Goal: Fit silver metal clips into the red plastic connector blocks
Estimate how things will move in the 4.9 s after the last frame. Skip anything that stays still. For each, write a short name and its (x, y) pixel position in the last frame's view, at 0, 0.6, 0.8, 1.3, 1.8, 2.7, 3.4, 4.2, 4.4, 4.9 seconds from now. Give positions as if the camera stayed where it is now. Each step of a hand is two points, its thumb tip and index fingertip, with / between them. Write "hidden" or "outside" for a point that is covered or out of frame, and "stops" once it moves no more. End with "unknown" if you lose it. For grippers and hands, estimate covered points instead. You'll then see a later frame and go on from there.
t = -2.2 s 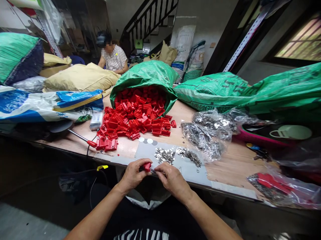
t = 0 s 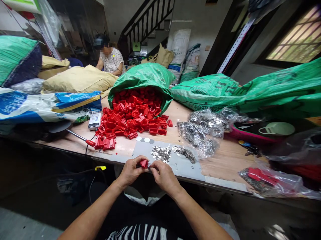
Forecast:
red plastic connector block: (143, 163) (140, 162) (143, 167) (145, 171) (145, 173) (141, 177) hidden hidden hidden hidden
bunch of red connector blocks: (105, 143) (105, 143) (105, 143) (105, 143) (105, 143) (105, 143) (99, 141) (116, 145) (118, 146) (127, 143)
left hand: (148, 169)/(149, 162) (145, 162)/(142, 158) (141, 160)/(142, 162) (143, 164)/(146, 165) (142, 165)/(146, 166) (141, 173)/(141, 175) (135, 184)/(133, 180) (128, 173)/(128, 170) (119, 164)/(116, 156) (128, 154)/(129, 143)
right hand: (153, 168)/(150, 170) (162, 171)/(159, 171) (157, 173)/(151, 165) (153, 174)/(147, 168) (153, 174)/(146, 168) (148, 165)/(143, 160) (98, 148)/(94, 136) (119, 149)/(115, 142) (123, 150)/(119, 144) (135, 148)/(130, 141)

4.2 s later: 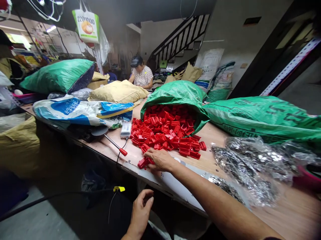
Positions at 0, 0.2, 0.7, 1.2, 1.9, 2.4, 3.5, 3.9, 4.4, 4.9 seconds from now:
red plastic connector block: hidden hidden hidden hidden (163, 178) (185, 214) (193, 213) (193, 214) (195, 217) (195, 217)
bunch of red connector blocks: (145, 161) (148, 163) (157, 162) (158, 162) (154, 158) stops
small yellow-handled screwdriver: hidden hidden (170, 168) (183, 171) (228, 207) hidden (227, 203) (214, 211) (208, 219) (216, 218)
left hand: (154, 197)/(154, 193) (147, 184)/(145, 173) (155, 174)/(157, 162) (155, 172)/(159, 164) (167, 183)/(163, 170) (183, 206)/(182, 197) (196, 219)/(189, 205) (192, 220)/(194, 207) (192, 223)/(197, 213) (192, 225)/(196, 211)
right hand: (148, 166)/(145, 157) (153, 168)/(148, 160) (166, 169)/(160, 160) (181, 175)/(177, 162) (222, 205)/(218, 202) (214, 189)/(207, 183) (215, 197)/(212, 194) (205, 211)/(200, 205) (203, 216)/(195, 212) (203, 212)/(203, 212)

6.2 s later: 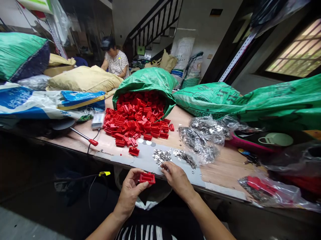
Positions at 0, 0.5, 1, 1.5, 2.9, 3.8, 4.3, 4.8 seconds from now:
red plastic connector block: (147, 178) (146, 176) (147, 176) (151, 175) (153, 175) (152, 174) (145, 164) (145, 164)
small yellow-handled screwdriver: hidden hidden hidden (169, 170) (168, 173) (166, 177) (152, 170) (151, 169)
left hand: (148, 181)/(143, 173) (147, 179)/(143, 172) (147, 178)/(142, 171) (153, 178)/(148, 170) (153, 177)/(153, 167) (155, 179)/(153, 166) (147, 168)/(150, 159) (147, 169)/(150, 161)
right hand: (163, 169)/(161, 169) (162, 167)/(161, 168) (167, 162)/(164, 163) (160, 167)/(161, 169) (162, 172)/(163, 175) (158, 175)/(158, 174) (155, 171)/(151, 170) (155, 170)/(151, 171)

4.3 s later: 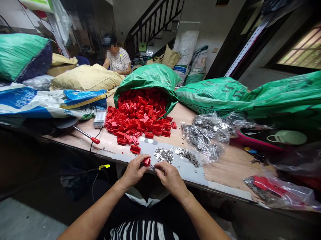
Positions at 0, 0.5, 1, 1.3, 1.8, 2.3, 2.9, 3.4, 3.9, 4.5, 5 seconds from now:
red plastic connector block: (146, 162) (146, 162) (146, 162) (146, 162) (147, 162) (146, 163) (148, 173) (148, 179) hidden hidden hidden
red plastic connector block: (135, 149) (135, 149) (135, 149) (135, 149) (135, 149) (135, 149) (135, 149) (135, 149) (135, 149) (141, 172) (148, 180)
left hand: (148, 166)/(152, 157) (149, 167)/(151, 159) (149, 166)/(152, 159) (149, 166)/(151, 158) (149, 167)/(151, 158) (149, 168)/(151, 161) (145, 166)/(149, 168) (146, 172)/(145, 178) (148, 180)/(146, 175) (144, 172)/(140, 162) (151, 180)/(147, 170)
right hand: (157, 169)/(153, 168) (157, 169)/(153, 169) (155, 167)/(152, 168) (155, 169)/(152, 169) (156, 169)/(152, 169) (155, 168)/(152, 167) (155, 176)/(149, 168) (159, 169)/(153, 170) (146, 160)/(140, 152) (148, 180)/(144, 177) (178, 150)/(176, 147)

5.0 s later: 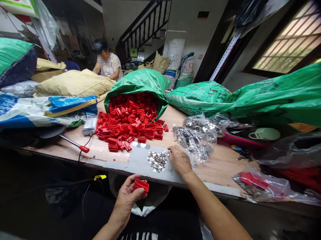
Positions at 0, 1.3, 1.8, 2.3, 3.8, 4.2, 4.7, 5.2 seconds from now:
red plastic connector block: (141, 186) (140, 178) (143, 181) (143, 182) (141, 184) (140, 181) (142, 176) (143, 178)
small yellow-handled screwdriver: hidden (155, 175) (154, 177) (162, 176) hidden hidden (159, 174) (154, 175)
left hand: (144, 187)/(140, 176) (145, 182)/(142, 171) (146, 184)/(144, 172) (146, 186)/(145, 175) (147, 189)/(143, 179) (143, 184)/(140, 176) (142, 177)/(140, 162) (143, 178)/(143, 165)
right hand: (170, 152)/(168, 150) (151, 175)/(151, 177) (151, 178)/(149, 180) (153, 176)/(153, 177) (160, 174)/(159, 173) (160, 171)/(159, 172) (151, 175)/(151, 177) (149, 184)/(149, 187)

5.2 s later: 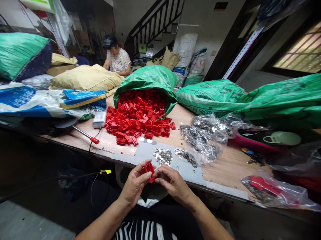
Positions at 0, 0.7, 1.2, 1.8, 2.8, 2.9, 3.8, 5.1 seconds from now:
red plastic connector block: (149, 172) (148, 166) (148, 165) (148, 166) (148, 174) (148, 174) hidden hidden
small yellow-handled screwdriver: (161, 170) (154, 171) (154, 170) hidden hidden hidden hidden hidden
left hand: (151, 172)/(151, 160) (151, 171)/(154, 161) (152, 171)/(153, 162) (152, 171)/(153, 163) (145, 165)/(149, 168) (145, 166)/(149, 168) (144, 181)/(142, 173) (150, 175)/(147, 170)
right hand: (155, 178)/(155, 180) (159, 171)/(155, 169) (157, 171)/(153, 171) (157, 171)/(154, 172) (155, 175)/(149, 170) (155, 175)/(149, 172) (136, 147)/(138, 142) (173, 152)/(169, 149)

